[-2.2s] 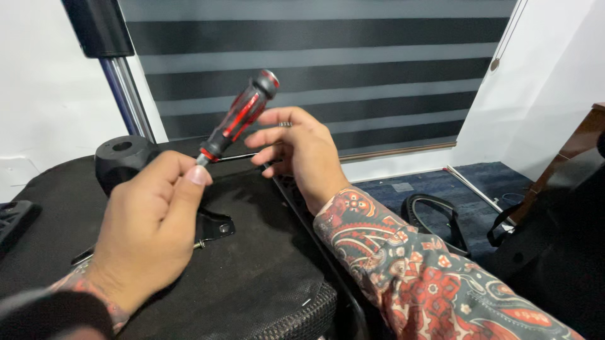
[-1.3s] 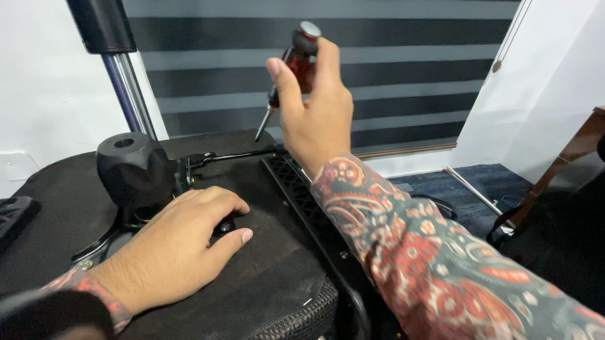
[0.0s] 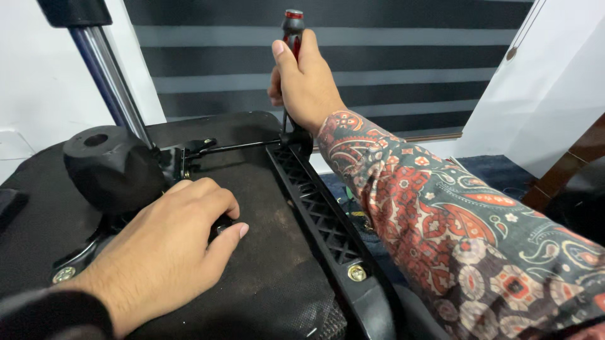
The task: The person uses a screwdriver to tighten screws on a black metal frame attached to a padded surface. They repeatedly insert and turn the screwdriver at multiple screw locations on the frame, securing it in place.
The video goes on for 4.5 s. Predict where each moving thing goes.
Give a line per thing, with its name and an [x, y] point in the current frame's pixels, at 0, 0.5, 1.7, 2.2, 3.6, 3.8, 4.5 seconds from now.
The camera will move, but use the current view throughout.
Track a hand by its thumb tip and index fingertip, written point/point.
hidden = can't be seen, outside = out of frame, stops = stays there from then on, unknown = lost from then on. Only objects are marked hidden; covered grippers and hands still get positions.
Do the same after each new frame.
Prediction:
red and black screwdriver: [291, 49] [290, 49] [262, 42] [279, 88] [230, 61] [225, 64] [277, 93]
left hand: [239, 232]/[227, 225] [246, 253]/[237, 239] [192, 166]/[165, 183] [200, 165]/[163, 184] [128, 117]/[169, 139] [124, 117]/[169, 138] [128, 123]/[166, 137]
right hand: [277, 44]/[283, 54] [275, 40]/[278, 53] [270, 21]/[257, 35] [266, 19]/[267, 51] [194, 32]/[212, 83] [187, 32]/[201, 83] [350, 24]/[306, 52]

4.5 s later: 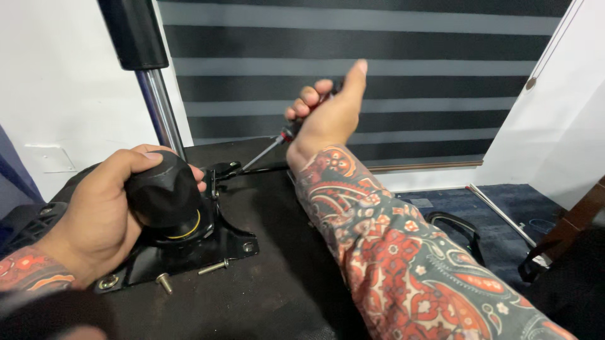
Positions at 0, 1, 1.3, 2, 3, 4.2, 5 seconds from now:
red and black screwdriver: [295, 126] [304, 146] [304, 145] [245, 146] [242, 148] [232, 123] [229, 129]
left hand: [150, 155]/[185, 168] [131, 138]/[152, 156] [144, 165]/[152, 165] [144, 153]/[186, 173] [240, 225]/[234, 211] [252, 226]/[239, 210] [244, 220]/[240, 208]
right hand: [370, 62]/[326, 88] [358, 81]/[326, 109] [361, 81]/[327, 108] [267, 53]/[229, 105] [242, 64]/[221, 116] [193, 124]/[205, 142] [197, 141]/[211, 149]

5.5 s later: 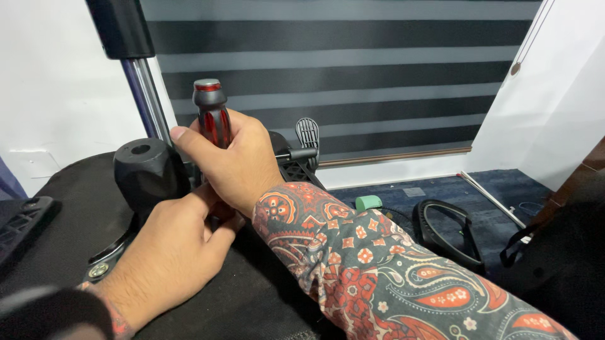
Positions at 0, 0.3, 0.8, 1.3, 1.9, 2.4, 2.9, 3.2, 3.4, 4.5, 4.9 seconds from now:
red and black screwdriver: [215, 125] [226, 122] [228, 117] [214, 122] [217, 120] [210, 125] stops
right hand: [176, 134]/[193, 147] [190, 105]/[219, 99] [199, 100]/[205, 123] [181, 115]/[203, 128] [188, 110]/[210, 82] [179, 116]/[206, 85] [177, 125]/[201, 95] [178, 124]/[202, 96] [178, 124]/[201, 97] [173, 125]/[207, 89] [177, 127]/[203, 97]

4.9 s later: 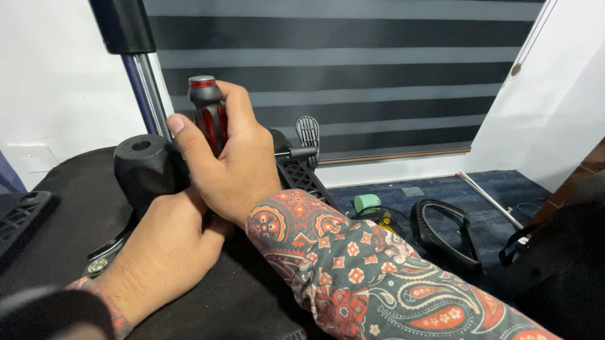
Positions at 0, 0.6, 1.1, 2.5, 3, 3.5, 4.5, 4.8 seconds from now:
left hand: [234, 213]/[228, 199] [218, 214]/[214, 212] [221, 208]/[217, 194] [221, 203]/[217, 189] [225, 198]/[217, 181] [220, 196]/[217, 189] [224, 194]/[219, 183] [230, 195]/[221, 175]
right hand: [175, 122]/[203, 91] [172, 121]/[199, 103] [171, 127]/[194, 106] [170, 127]/[200, 103] [172, 119]/[197, 98] [186, 111]/[201, 94] [192, 108]/[207, 93] [202, 112]/[204, 92]

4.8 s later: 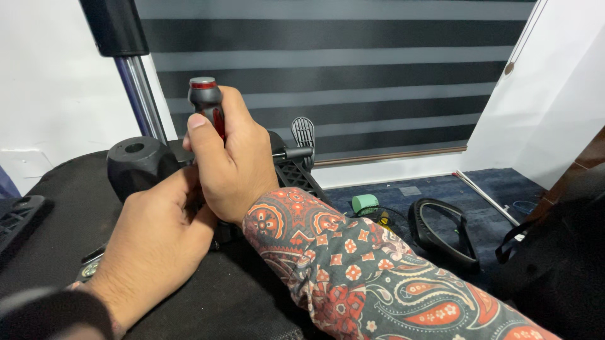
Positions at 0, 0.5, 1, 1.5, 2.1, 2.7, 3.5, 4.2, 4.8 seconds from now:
red and black screwdriver: [211, 117] [208, 121] [210, 123] [209, 121] [216, 121] [237, 121] [237, 126] stops
left hand: [225, 198]/[217, 178] [226, 203]/[214, 181] [222, 203]/[218, 179] [225, 202]/[218, 180] [213, 199]/[206, 187] [122, 129]/[139, 136] [135, 192]/[137, 194] [124, 210]/[124, 208] [124, 209]/[123, 212]
right hand: [196, 116]/[197, 95] [208, 136]/[195, 107] [207, 133]/[198, 112] [208, 131]/[195, 119] [185, 104]/[203, 119] [214, 85]/[220, 110] stops

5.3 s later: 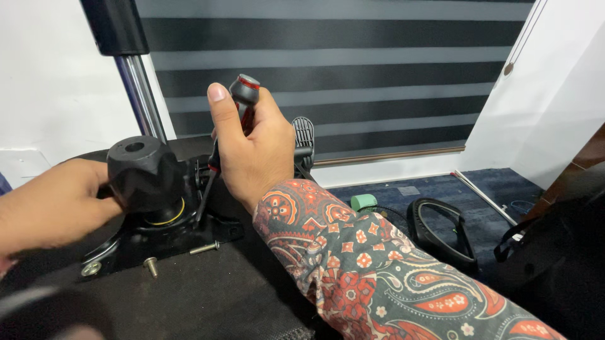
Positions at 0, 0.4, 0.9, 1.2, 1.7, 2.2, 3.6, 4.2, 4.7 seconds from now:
red and black screwdriver: [235, 127] [236, 127] [235, 127] [233, 127] [220, 138] [204, 149] [204, 165] [194, 178] [199, 194]
yellow rubber band: [174, 219] [174, 219] [174, 219] [173, 216] [152, 220] [165, 229] [157, 218] [153, 222] [150, 227]
left hand: [132, 206]/[135, 209] [134, 198]/[135, 204] [111, 183]/[124, 197] [102, 183]/[116, 198] [118, 202]/[111, 212] [147, 242]/[136, 258] [134, 211]/[123, 233] [153, 237]/[143, 250] [146, 241]/[147, 243]
right hand: [213, 90]/[222, 108] [214, 90]/[221, 107] [213, 89]/[220, 107] [210, 90]/[219, 110] [212, 88]/[220, 109] [204, 96]/[212, 116] [229, 116]/[216, 135] [194, 137]/[196, 158] [222, 155]/[233, 166]

